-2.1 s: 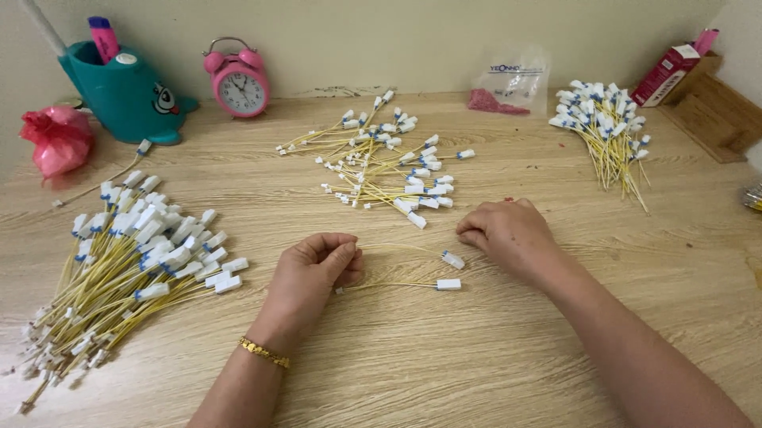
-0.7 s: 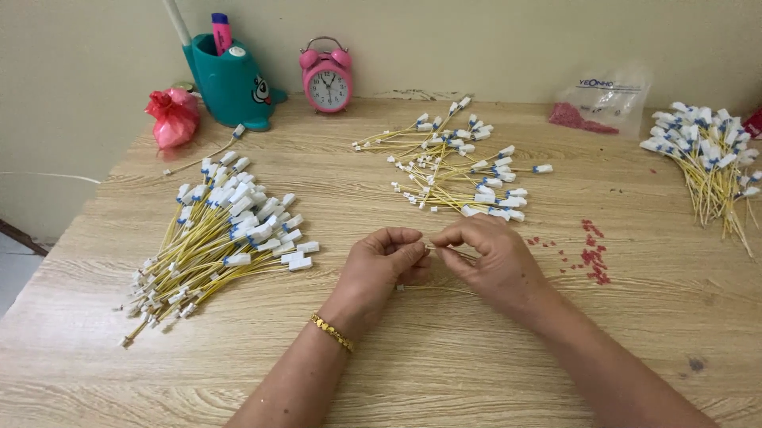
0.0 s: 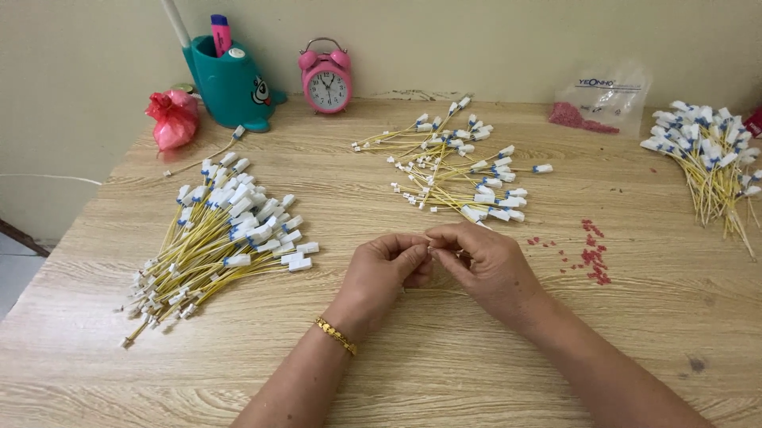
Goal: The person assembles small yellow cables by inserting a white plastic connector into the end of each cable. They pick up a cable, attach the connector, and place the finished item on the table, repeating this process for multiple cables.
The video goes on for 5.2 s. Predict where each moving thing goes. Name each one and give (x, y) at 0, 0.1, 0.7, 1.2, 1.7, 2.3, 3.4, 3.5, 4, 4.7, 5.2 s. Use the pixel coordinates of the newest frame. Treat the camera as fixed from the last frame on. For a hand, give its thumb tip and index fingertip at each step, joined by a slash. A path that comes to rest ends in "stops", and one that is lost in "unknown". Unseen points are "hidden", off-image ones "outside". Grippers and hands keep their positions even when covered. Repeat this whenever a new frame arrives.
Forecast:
right hand: (438, 250)/(426, 234) (439, 248)/(427, 233) (439, 250)/(425, 235) (440, 249)/(431, 234) (437, 248)/(430, 246) (443, 259)/(433, 251) (435, 251)/(427, 245) (434, 251)/(425, 244) (433, 252)/(427, 246) (440, 254)/(430, 245) (442, 263)/(435, 254)

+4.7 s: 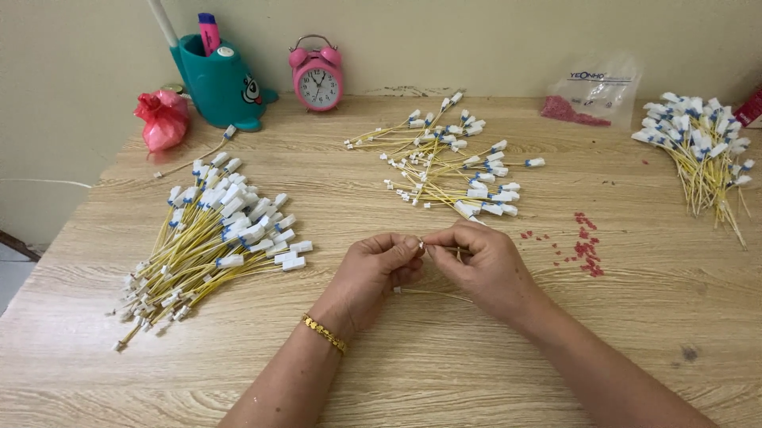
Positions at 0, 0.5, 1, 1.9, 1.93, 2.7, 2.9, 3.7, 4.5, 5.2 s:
yellow cable with white connectors: (456, 250) (462, 253) (468, 279) (462, 300) stops
yellow cable with white connectors: hidden hidden hidden (444, 167) (444, 165) (451, 171) (464, 214) (456, 233) (460, 237) (460, 237)
left hand: (417, 238)/(419, 249) (422, 245)/(422, 254) (415, 260)/(415, 268) (409, 259)/(415, 252) (408, 258)/(413, 251) (406, 235)/(411, 227) (409, 236)/(409, 223) (409, 236)/(411, 235) stops
right hand: (432, 250)/(422, 241) (435, 258)/(428, 249) (450, 250)/(442, 247) (447, 174)/(438, 172) (445, 171)/(436, 170) (436, 167)/(429, 165) (439, 227)/(440, 224) (546, 215)/(543, 208) (531, 229)/(530, 231) (534, 232)/(532, 234)

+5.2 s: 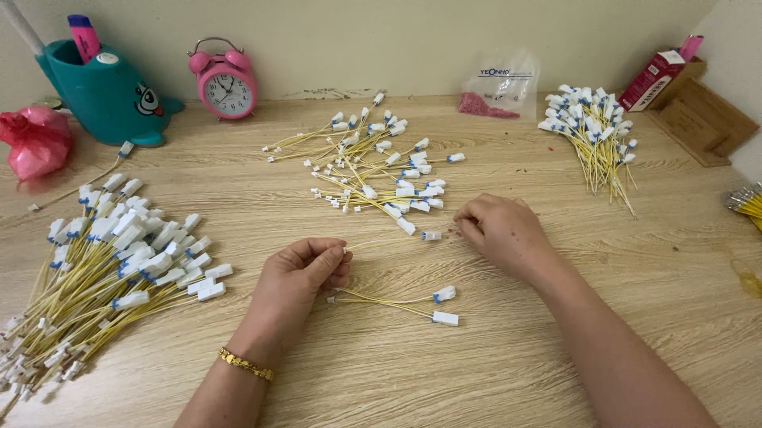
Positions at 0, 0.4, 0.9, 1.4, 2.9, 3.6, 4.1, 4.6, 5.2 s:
yellow cable with white connectors: (391, 239) (392, 239) (391, 239) (390, 240) (382, 252) (385, 251) (401, 264) (396, 279) (396, 279)
yellow cable with white connectors: hidden hidden hidden (348, 175) (348, 175) (348, 175) (351, 175) (367, 176) (377, 238)
left hand: (341, 249)/(346, 247) (341, 249)/(347, 247) (346, 250)/(347, 245) (347, 246)/(343, 245) (345, 254)/(337, 237) (350, 256)/(344, 233) (349, 263)/(357, 254) (329, 245)/(330, 226) (317, 233)/(321, 224)
right hand: (461, 224)/(460, 227) (450, 230)/(456, 232) (440, 234)/(442, 223) (364, 250)/(353, 248) (348, 256)/(343, 252) (354, 259)/(344, 248) (370, 193)/(377, 185) (378, 192)/(379, 186) (430, 240)/(416, 237)

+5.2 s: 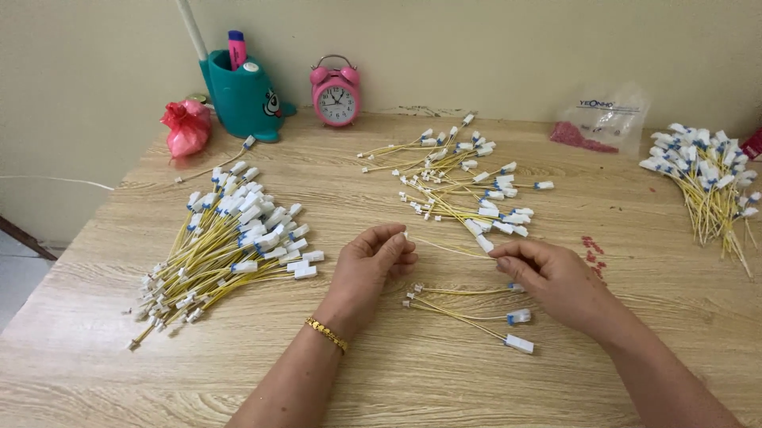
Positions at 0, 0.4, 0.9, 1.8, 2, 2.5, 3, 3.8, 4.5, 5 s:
yellow cable with white connectors: (460, 252) (468, 252) (462, 251) (464, 255) (461, 256) (436, 257) (436, 265) (462, 261) stops
left hand: (401, 238)/(403, 230) (409, 246)/(410, 240) (407, 252)/(407, 247) (413, 254)/(411, 248) (415, 254)/(414, 248) (420, 253)/(418, 247) (418, 254)/(418, 248) (424, 260)/(417, 239) (426, 266)/(421, 242) (431, 267)/(427, 242)
right hand: (510, 263)/(495, 258) (504, 267)/(494, 248) (577, 242)/(562, 238) (538, 250)/(538, 255) (501, 254)/(503, 250) (444, 244)/(442, 244) (443, 259)/(438, 247) (430, 261)/(428, 253) (428, 266)/(425, 262) (433, 271)/(430, 260)

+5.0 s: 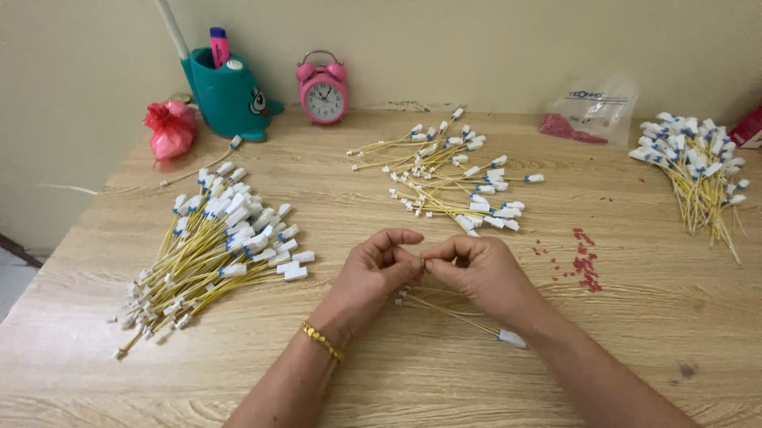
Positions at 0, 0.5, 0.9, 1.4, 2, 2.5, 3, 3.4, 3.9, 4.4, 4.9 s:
yellow cable with white connectors: (455, 262) (472, 281) (461, 291) stops
yellow cable with white connectors: hidden (445, 203) (440, 200) (456, 221) (456, 243) (457, 248) (462, 254) stops
left hand: (423, 264)/(419, 238) (415, 272)/(424, 263) (412, 269)/(421, 260) (394, 234)/(397, 225) (402, 246)/(411, 240) (400, 250)/(409, 247) (407, 250)/(413, 248) (409, 252)/(413, 249) stops
right hand: (425, 268)/(422, 257) (447, 207)/(450, 205) (443, 196)/(444, 202) (470, 239)/(471, 243) (475, 248)/(470, 246) (480, 234)/(477, 230) (548, 247)/(545, 251) (543, 259)/(542, 260) (532, 262)/(536, 267) (540, 255)/(543, 259) (536, 246)/(534, 250)

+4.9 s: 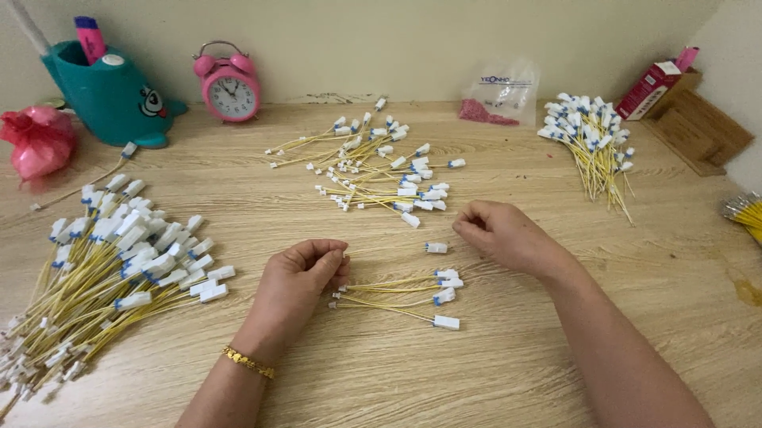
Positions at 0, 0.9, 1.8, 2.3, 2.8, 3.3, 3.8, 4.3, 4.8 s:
yellow cable with white connectors: (394, 248) (379, 248) (371, 258) (372, 261) (385, 250) (371, 257) (370, 260) stops
left hand: (340, 254)/(345, 248) (344, 253)/(351, 246) (346, 254)/(351, 247) (348, 254)/(353, 246) (351, 262)/(358, 255) (352, 263)/(358, 261) (348, 258)/(356, 257) stops
right hand: (461, 229)/(461, 233) (388, 234)/(382, 227) (369, 244)/(368, 222) (367, 246)/(364, 234) (364, 248)/(357, 240) (361, 250)/(352, 244) (358, 247)/(349, 240) (351, 254)/(342, 252) (351, 251)/(340, 250)

